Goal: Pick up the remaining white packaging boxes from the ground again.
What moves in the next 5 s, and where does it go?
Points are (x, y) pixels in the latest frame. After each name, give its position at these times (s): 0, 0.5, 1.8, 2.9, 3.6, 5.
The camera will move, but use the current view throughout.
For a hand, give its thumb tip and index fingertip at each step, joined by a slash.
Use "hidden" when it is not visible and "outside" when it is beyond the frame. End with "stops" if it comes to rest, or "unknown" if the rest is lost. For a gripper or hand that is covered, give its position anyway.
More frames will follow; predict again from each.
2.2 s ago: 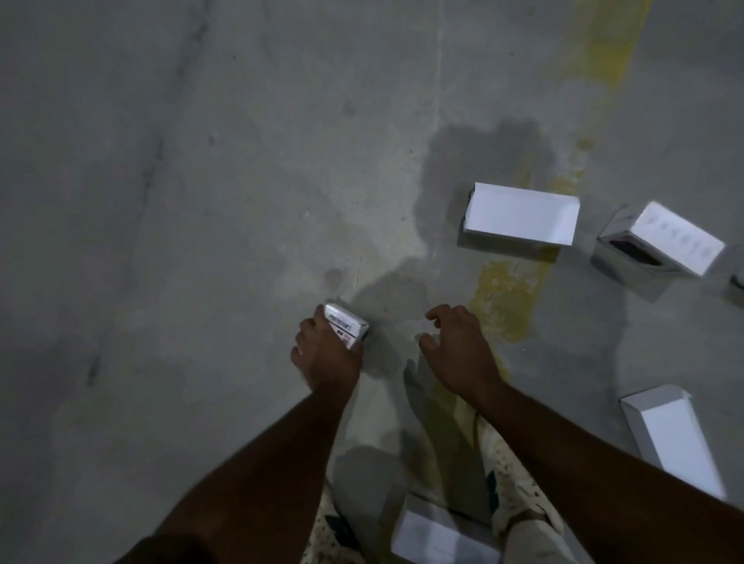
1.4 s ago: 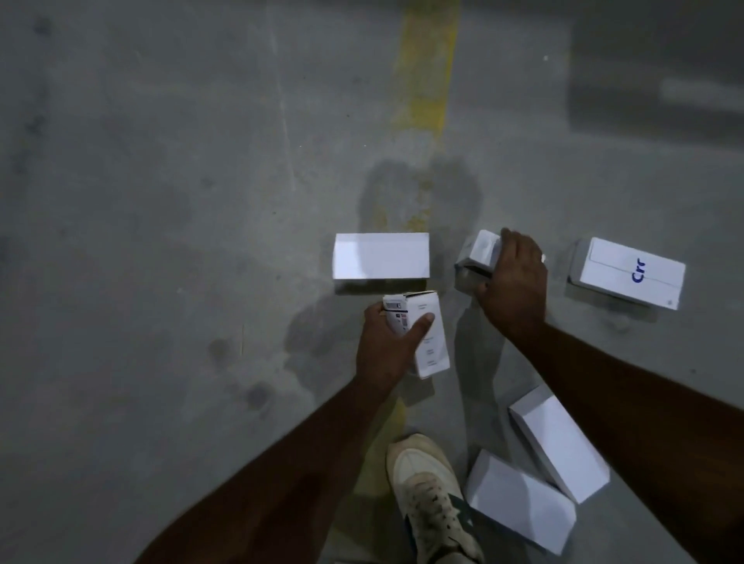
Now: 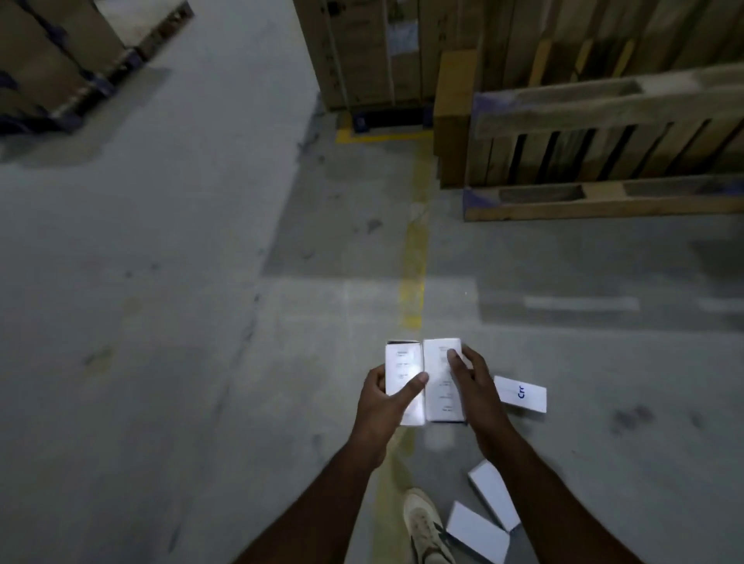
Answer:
white printed product box: (403, 381) outside hidden hidden hidden hidden
white printed product box: (443, 379) outside hidden hidden hidden hidden
left hand: (426, 380)/(405, 370) outside unknown
right hand: (458, 351)/(454, 345) outside unknown

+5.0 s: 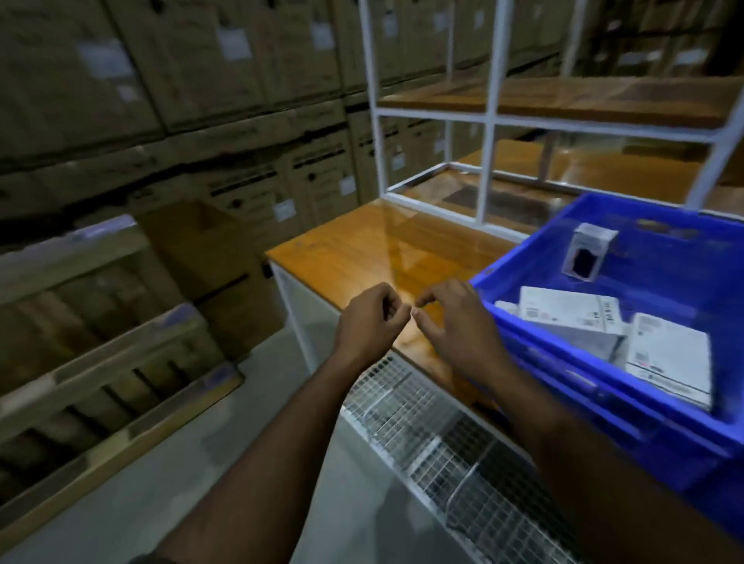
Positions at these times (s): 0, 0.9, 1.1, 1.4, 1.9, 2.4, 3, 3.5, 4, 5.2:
left hand: (401, 309)/(389, 318) outside outside unknown
right hand: (408, 318)/(412, 312) outside outside outside unknown

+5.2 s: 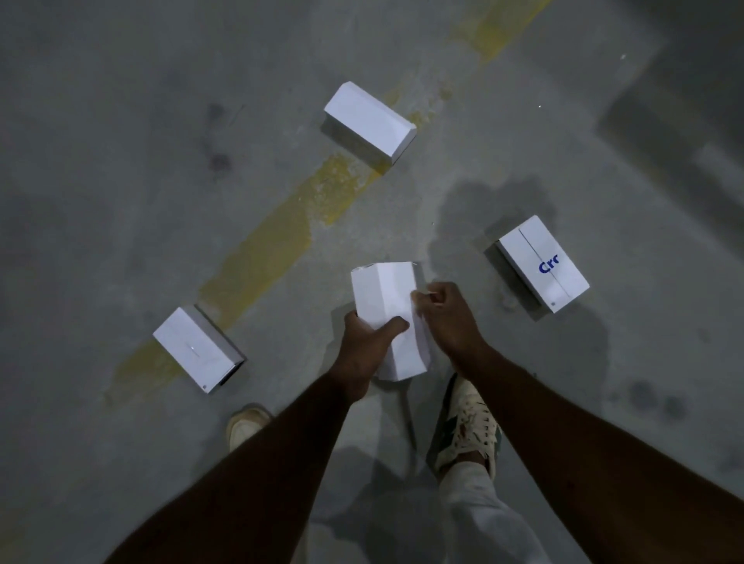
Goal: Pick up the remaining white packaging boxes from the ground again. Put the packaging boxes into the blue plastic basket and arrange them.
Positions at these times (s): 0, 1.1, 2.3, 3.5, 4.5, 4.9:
plain white box: (370, 316) (466, 258) hidden hidden hidden hidden
plain white box: (401, 319) (495, 269) hidden hidden hidden hidden
white box marked Crr: (543, 264) (546, 247) hidden hidden hidden hidden
left hand: (409, 318)/(370, 309) (522, 261)/(465, 259) unknown
right hand: (418, 294)/(434, 286) (547, 258)/(569, 238) unknown

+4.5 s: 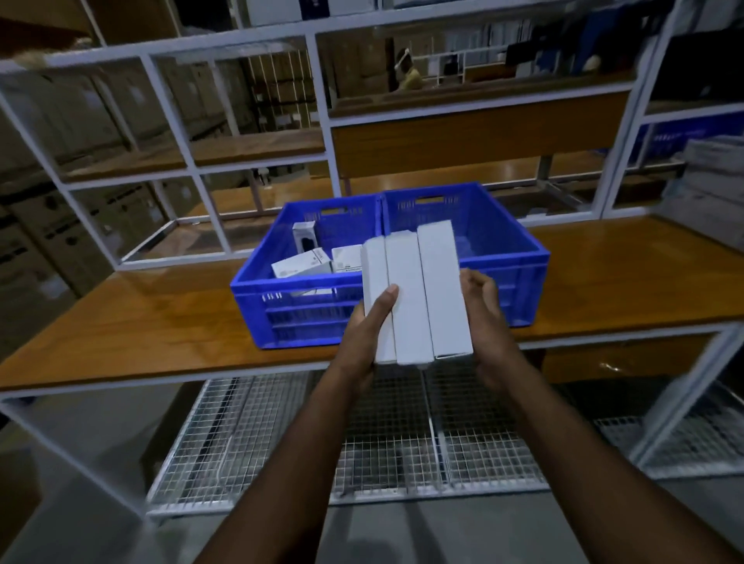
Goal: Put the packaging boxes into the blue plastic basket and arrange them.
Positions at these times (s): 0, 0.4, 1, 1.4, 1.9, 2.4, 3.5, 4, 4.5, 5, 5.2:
plain white box: (377, 300) (404, 207) (410, 229) (414, 260) (418, 269) (419, 260) hidden hidden hidden hidden hidden
plain white box: (408, 298) (429, 204) (430, 231) (429, 261) (433, 265) (436, 264) hidden hidden hidden hidden hidden
white box marked Crr: (444, 290) (459, 199) (451, 231) (446, 261) (447, 263) hidden hidden hidden hidden hidden hidden
left hand: (399, 296)/(398, 297) (421, 199)/(405, 209) (437, 213)/(398, 208) (446, 261)/(423, 260) (438, 255)/(420, 244) (403, 219)/(397, 223) (168, 497)/(168, 516) outside unknown
right hand: (463, 272)/(458, 273) (477, 186)/(474, 188) (438, 206)/(444, 232) (442, 258)/(451, 275) (439, 266)/(452, 267) (419, 230)/(423, 237) (208, 472)/(227, 478) outside unknown

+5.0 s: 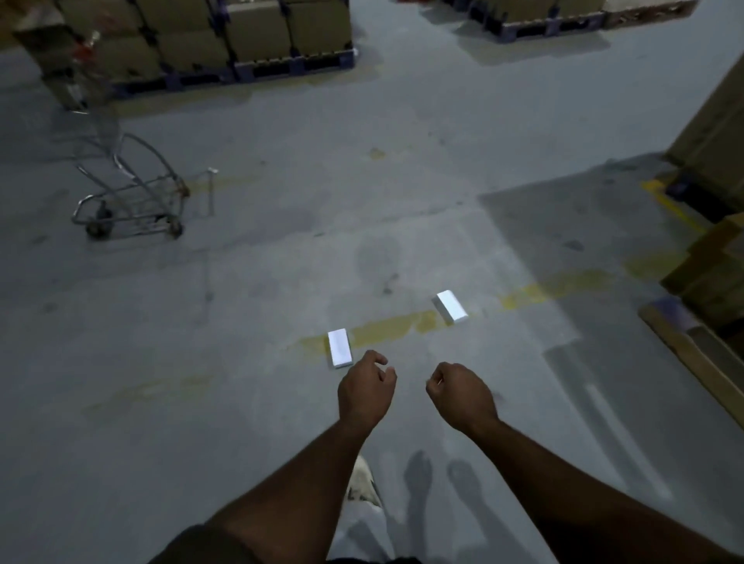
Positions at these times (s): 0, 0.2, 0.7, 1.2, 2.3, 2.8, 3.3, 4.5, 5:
white box with top seam: (339, 348) (339, 348) (339, 348) (339, 348) (385, 320) (417, 315) (418, 307) (490, 214) (689, 377)
plain white box: (451, 306) (451, 306) (451, 306) (451, 306) (451, 306) (451, 306) (443, 301) (508, 225) (702, 424)
left hand: (391, 366)/(386, 362) (354, 331)/(350, 331) (355, 272)/(351, 273) (359, 297)/(352, 299) (386, 305)/(391, 315) (423, 304)/(415, 309) (425, 298)/(418, 302) (518, 188)/(517, 224) (740, 393)/(714, 388)
right hand: (433, 376)/(436, 385) (398, 332)/(400, 341) (378, 264)/(380, 272) (373, 283)/(374, 287) (390, 308)/(392, 314) (439, 310)/(457, 302) (431, 304)/(448, 305) (523, 230)/(517, 232) (743, 424)/(723, 435)

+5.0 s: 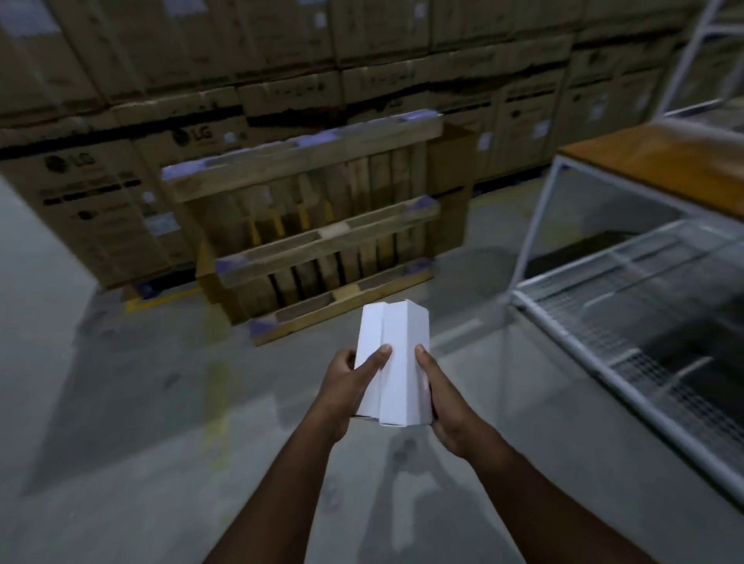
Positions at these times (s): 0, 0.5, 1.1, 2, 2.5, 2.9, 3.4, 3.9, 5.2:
white box with top seam: (371, 359) (584, 290) outside outside outside outside outside stops
plain white box: (405, 363) (626, 310) outside outside outside outside outside stops
left hand: (390, 343)/(375, 348) (630, 300)/(593, 287) outside outside outside outside outside outside outside
right hand: (411, 348)/(404, 352) (650, 298)/(626, 298) outside outside outside outside outside outside outside

